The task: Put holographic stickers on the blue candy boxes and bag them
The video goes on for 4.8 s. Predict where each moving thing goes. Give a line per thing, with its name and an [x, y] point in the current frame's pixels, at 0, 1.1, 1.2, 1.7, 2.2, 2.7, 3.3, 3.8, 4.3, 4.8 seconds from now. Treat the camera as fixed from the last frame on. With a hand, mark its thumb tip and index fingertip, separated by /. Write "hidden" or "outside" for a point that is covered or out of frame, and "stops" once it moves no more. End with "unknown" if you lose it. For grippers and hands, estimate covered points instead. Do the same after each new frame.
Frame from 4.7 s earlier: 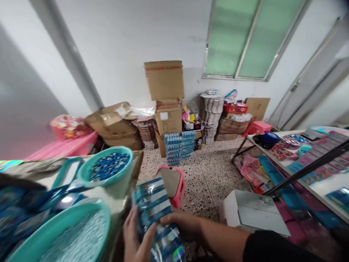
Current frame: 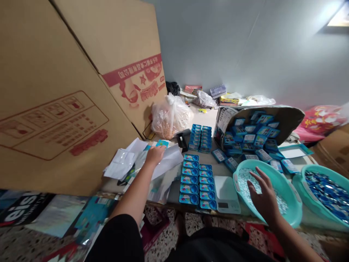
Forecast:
holographic sticker sheet with white backing: [166, 160] [211, 137] [216, 138] [195, 157] [175, 158] [190, 154] [223, 153] [204, 175] [211, 173] [191, 190]
empty clear plastic bag: [158, 182] [154, 165] [157, 165] [164, 170] stops
left hand: [164, 152]/[167, 149] [134, 156]/[132, 153] [139, 156]/[138, 154] [181, 166]/[175, 150] [177, 162]/[185, 160] [193, 174]/[185, 163] [211, 163]/[196, 139] [218, 188]/[216, 180] [207, 186]/[205, 163] [196, 179]/[201, 173]
right hand: [249, 182]/[249, 173] [227, 144]/[226, 141] [234, 150]/[233, 148] [222, 184]/[220, 176] [198, 185]/[184, 173] [201, 199]/[201, 163] [241, 155]/[236, 151] [241, 169]/[250, 152] [240, 169]/[249, 166] [213, 182]/[207, 169]

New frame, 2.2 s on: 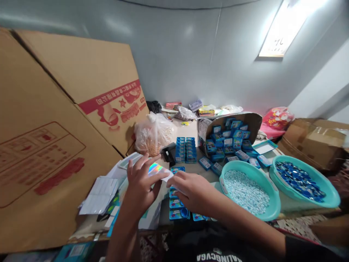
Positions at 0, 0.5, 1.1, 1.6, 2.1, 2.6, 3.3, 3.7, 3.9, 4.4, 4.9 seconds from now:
holographic sticker sheet with white backing: [161, 173] [177, 166] [206, 160] [193, 185] [199, 181] [183, 203] [189, 212] [194, 223] [196, 224] [200, 221] [203, 216]
left hand: [159, 176]/[166, 172] [176, 184]/[169, 175] [187, 169]/[175, 151] [198, 192]/[198, 185] [190, 193]/[187, 172] [180, 188]/[185, 182] [185, 197]/[185, 189] [192, 205]/[191, 203] [192, 207]/[190, 207] [193, 204]/[194, 206] [197, 205]/[195, 198]
right hand: [180, 193]/[166, 184] [183, 205]/[179, 171] [211, 157]/[209, 155] [217, 170]/[224, 154] [215, 170]/[224, 166] [196, 187]/[189, 176] [195, 192]/[191, 189] [196, 203]/[191, 202] [201, 210]/[194, 206] [196, 199]/[196, 206] [201, 199]/[195, 198]

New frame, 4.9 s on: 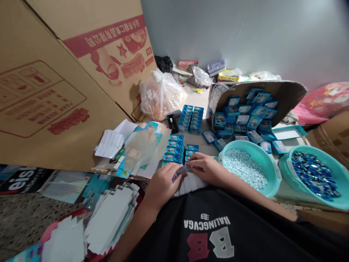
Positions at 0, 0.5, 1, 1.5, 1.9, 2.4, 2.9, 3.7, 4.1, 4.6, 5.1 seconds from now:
holographic sticker sheet with white backing: [188, 183] [187, 181] [186, 174] [182, 184] [181, 184] [180, 179] [140, 139] [138, 142] stops
holographic sticker strip: [181, 172] [185, 166] [217, 143] hidden hidden hidden [207, 152] [183, 145] [184, 139] [183, 136] [182, 136]
holographic sticker strip: hidden hidden hidden hidden [172, 161] [176, 167] hidden hidden hidden hidden hidden
left hand: [183, 174]/[184, 167] [183, 171]/[184, 168] [181, 170]/[179, 163] [178, 171]/[164, 172] [174, 173]/[163, 175] [173, 172]/[161, 174] [139, 143]/[137, 141] [178, 134]/[175, 134] [178, 133]/[176, 135] [173, 131]/[171, 134] [180, 132]/[180, 138]
right hand: [189, 170]/[183, 167] [189, 173]/[188, 168] [225, 161]/[214, 157] [178, 171]/[166, 157] [181, 171]/[170, 166] [183, 184]/[175, 174] [212, 140]/[205, 135] [188, 149]/[187, 147] [186, 143]/[185, 138] [186, 134]/[189, 141] [183, 134]/[187, 140]

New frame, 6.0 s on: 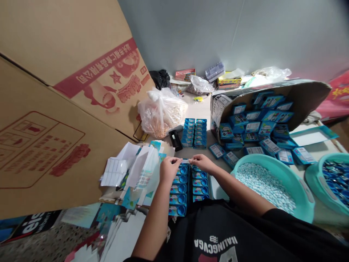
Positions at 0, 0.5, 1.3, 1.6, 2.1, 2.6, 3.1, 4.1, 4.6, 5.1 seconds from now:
holographic sticker sheet with white backing: [143, 167] [143, 167] [143, 167] [143, 167] [143, 167] [143, 167] [135, 164] [157, 175] [170, 217] [166, 231]
holographic sticker strip: hidden hidden [197, 182] [189, 179] [184, 170] [181, 169] stops
left hand: [181, 158]/[180, 161] [179, 157]/[173, 159] [200, 195]/[199, 197] [183, 176]/[182, 179] [180, 168]/[173, 168] [176, 168]/[172, 166] [123, 178]/[124, 176] [144, 237]/[103, 222] [146, 246]/[152, 244] [146, 257]/[156, 246]
right hand: [188, 160]/[191, 165] [187, 165]/[194, 172] [201, 176]/[196, 182] [196, 187]/[192, 174] [188, 171]/[190, 168] [189, 175]/[197, 175] [212, 167]/[221, 173] [166, 220]/[169, 211] [156, 238]/[119, 253] [153, 252]/[145, 249]

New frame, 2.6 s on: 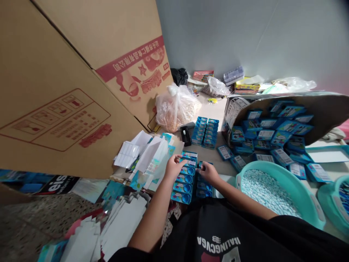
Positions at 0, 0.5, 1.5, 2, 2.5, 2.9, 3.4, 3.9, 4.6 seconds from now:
holographic sticker sheet with white backing: [151, 154] [147, 151] [173, 157] [179, 195] [174, 207] [150, 166] [153, 154] stops
holographic sticker strip: hidden hidden hidden hidden [153, 225] [188, 208] [190, 165] [202, 180] [194, 174]
left hand: [185, 160]/[181, 158] [138, 159]/[139, 157] [162, 201]/[130, 182] [161, 210]/[164, 213] [160, 219]/[167, 215] [137, 176]/[140, 177] [186, 166]/[187, 158] [204, 182]/[203, 183] [191, 170]/[190, 173]
right hand: [196, 169]/[203, 170] [220, 164]/[229, 171] [183, 189]/[185, 185] [172, 205]/[145, 205] [167, 217]/[159, 214] [196, 208]/[198, 198] [205, 176]/[195, 158] [207, 185]/[195, 169] [196, 172]/[195, 167]

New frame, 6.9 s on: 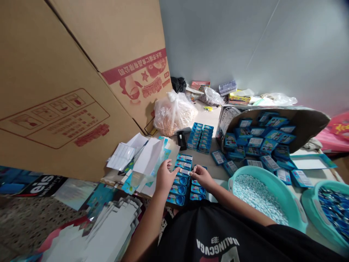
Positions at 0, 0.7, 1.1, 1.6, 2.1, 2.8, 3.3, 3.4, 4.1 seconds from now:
holographic sticker sheet with white backing: [149, 156] [147, 155] [156, 150] [184, 144] [191, 140] [213, 163] [216, 165] stops
left hand: [179, 167]/[173, 161] [150, 167]/[149, 167] [143, 158]/[142, 154] [180, 170]/[176, 161] [181, 186]/[185, 176] [182, 192]/[185, 170] [180, 182]/[177, 169] [179, 183]/[178, 170] [180, 186]/[181, 177]
right hand: [189, 172]/[194, 172] [207, 167]/[214, 174] [205, 161]/[204, 160] [191, 177]/[186, 167] [184, 180]/[186, 160] [199, 179]/[195, 173] [196, 184]/[190, 175] [196, 184]/[190, 174] [197, 188]/[191, 178]

